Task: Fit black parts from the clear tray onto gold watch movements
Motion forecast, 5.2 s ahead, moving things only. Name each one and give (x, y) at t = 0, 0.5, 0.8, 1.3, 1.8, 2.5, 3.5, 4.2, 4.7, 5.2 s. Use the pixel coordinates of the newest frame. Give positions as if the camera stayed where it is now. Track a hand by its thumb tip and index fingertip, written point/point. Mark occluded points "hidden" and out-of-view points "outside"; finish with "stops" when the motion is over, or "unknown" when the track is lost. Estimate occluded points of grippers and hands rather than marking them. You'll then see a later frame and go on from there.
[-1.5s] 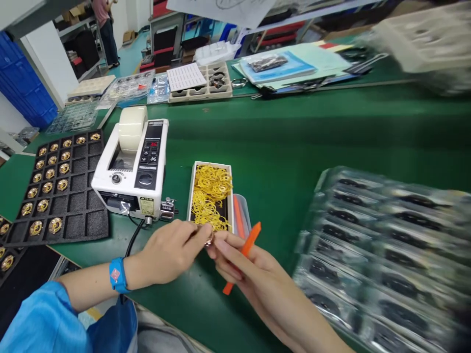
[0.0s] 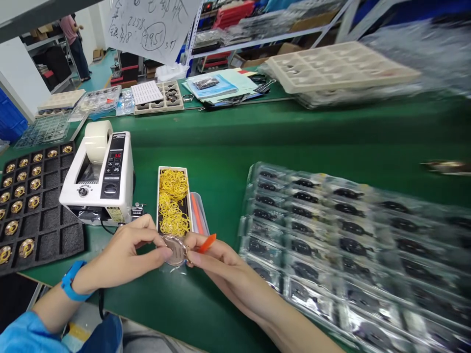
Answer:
orange plastic stick: (206, 245) (204, 245) (208, 245) (204, 254) (237, 207) (271, 159) (219, 260) (226, 277) (194, 280) (242, 274)
gold watch case: (175, 251) (171, 251) (168, 245) (153, 271) (192, 219) (232, 165) stops
gold watch case: (27, 249) (27, 249) (27, 249) (27, 249) (25, 245) (24, 240) (156, 227) (158, 228) (160, 232) (159, 237)
piece of clear tape: (174, 259) (174, 254) (173, 245) (172, 259) hidden hidden hidden hidden hidden hidden
left hand: (171, 250)/(166, 266) (170, 249)/(163, 265) (170, 243)/(155, 252) (197, 283)/(196, 259) (55, 234)/(58, 237) (27, 238)/(22, 244) (156, 227)/(164, 211) (163, 230)/(166, 211) (165, 234)/(167, 215) (171, 246)/(169, 223)

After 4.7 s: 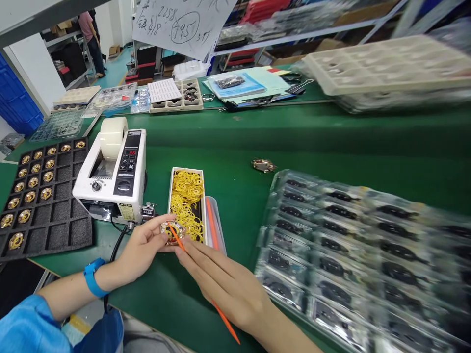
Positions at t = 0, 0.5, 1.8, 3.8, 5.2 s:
orange plastic stick: (205, 284) (262, 284) (200, 249) hidden (207, 246)
gold watch case: (171, 232) (171, 237) (174, 242) (175, 239) (180, 238)
left hand: (176, 235)/(179, 216) (182, 247)/(181, 224) (177, 255)/(187, 229) (179, 249)/(178, 229) (190, 254)/(192, 233)
right hand: (194, 264)/(169, 252) (223, 255)/(206, 248) (187, 239)/(182, 241) unknown

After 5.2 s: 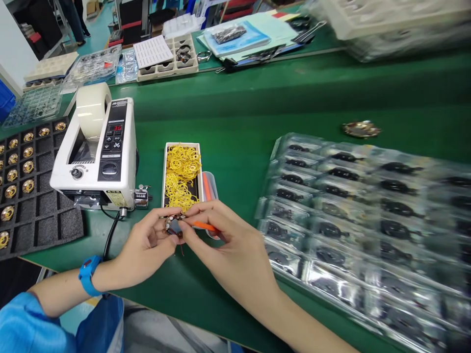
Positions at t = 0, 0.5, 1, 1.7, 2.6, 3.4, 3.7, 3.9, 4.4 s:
orange plastic stick: (204, 227) (197, 226) (224, 285) (215, 253) (220, 254) (233, 260) (215, 259) (207, 270) (207, 253)
gold watch case: (174, 225) (174, 230) (170, 231) (172, 232) (173, 234) (168, 233) (164, 236) stops
left hand: (186, 238)/(187, 215) (181, 230)/(181, 222) (180, 229)/(169, 228) (177, 234)/(183, 218) (175, 233)/(184, 220) (181, 225)/(166, 223) (185, 237)/(170, 234) (182, 241)/(168, 235) (172, 238)/(169, 236)
right hand: (185, 221)/(182, 232) (184, 222)/(185, 235) (187, 257)/(172, 257) (184, 232)/(178, 230) (184, 235)/(176, 232) (195, 225)/(193, 226) (183, 233)/(176, 240) (181, 238)/(175, 245) (176, 235)/(183, 254)

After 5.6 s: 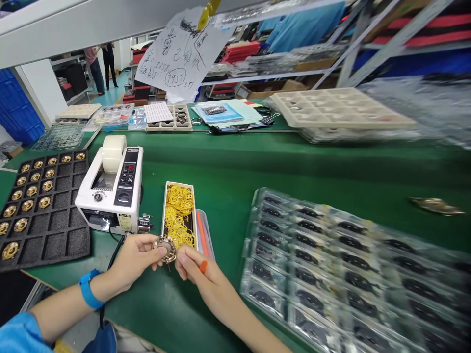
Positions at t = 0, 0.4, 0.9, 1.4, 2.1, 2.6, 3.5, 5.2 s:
gold watch case: (166, 250) (166, 257) hidden hidden (188, 246) (184, 242) (182, 242) hidden
left hand: (175, 247)/(166, 257) (163, 254)/(174, 249) (107, 235)/(119, 238) (121, 226)/(123, 235) (177, 255)/(162, 266) (176, 255)/(161, 266) (175, 254)/(161, 264) (95, 271)/(98, 237)

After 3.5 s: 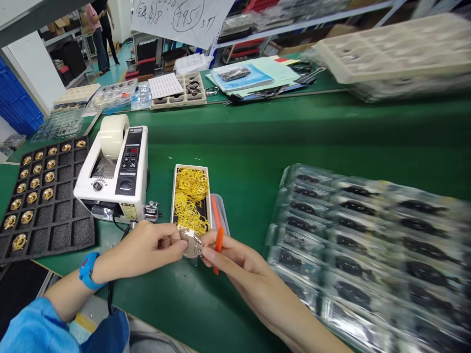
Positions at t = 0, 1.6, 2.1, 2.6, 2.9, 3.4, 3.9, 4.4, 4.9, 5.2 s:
orange plastic stick: (219, 248) hidden (244, 158) (309, 227) (313, 245) (258, 250) (257, 268) (242, 297) (267, 263) (246, 250)
gold watch case: (191, 243) hidden (231, 153) (266, 147) stops
gold watch case: (81, 143) (81, 143) (81, 148) (78, 139) (79, 140) (184, 232) (182, 237) (178, 238) (181, 236) (183, 235)
left hand: (184, 245)/(169, 255) (93, 269)/(92, 235) (80, 145)/(77, 143) (80, 128)/(80, 130) (81, 139)/(80, 136) (190, 237)/(189, 211) (185, 236)/(191, 217) (182, 232)/(189, 222) (191, 244)/(191, 220) (192, 244)/(188, 219)

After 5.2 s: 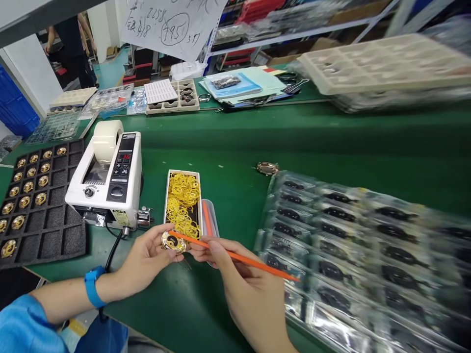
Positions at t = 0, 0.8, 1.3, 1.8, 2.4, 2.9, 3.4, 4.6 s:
orange plastic stick: (233, 256) (271, 286) (206, 279) (202, 255) (229, 241) (376, 191) (414, 195) (212, 247)
gold watch case: (174, 241) (168, 247) (170, 245) (177, 250) (162, 231) (161, 233) (167, 239) (179, 246)
black watch dial: hidden hidden hidden hidden hidden hidden (343, 210) (177, 246)
left hand: (181, 250)/(179, 225) (185, 254)/(180, 241) (184, 253)/(183, 236) (177, 263)/(188, 236) (169, 240)/(162, 217) (169, 242)/(164, 219) (170, 242)/(172, 225) (185, 261)/(192, 234)
right hand: (210, 242)/(198, 242) (235, 262)/(214, 250) (186, 256)/(178, 254) (189, 248)/(179, 252) (198, 236)/(198, 249) (358, 189)/(342, 198) (327, 181)/(340, 197) (185, 242)/(185, 253)

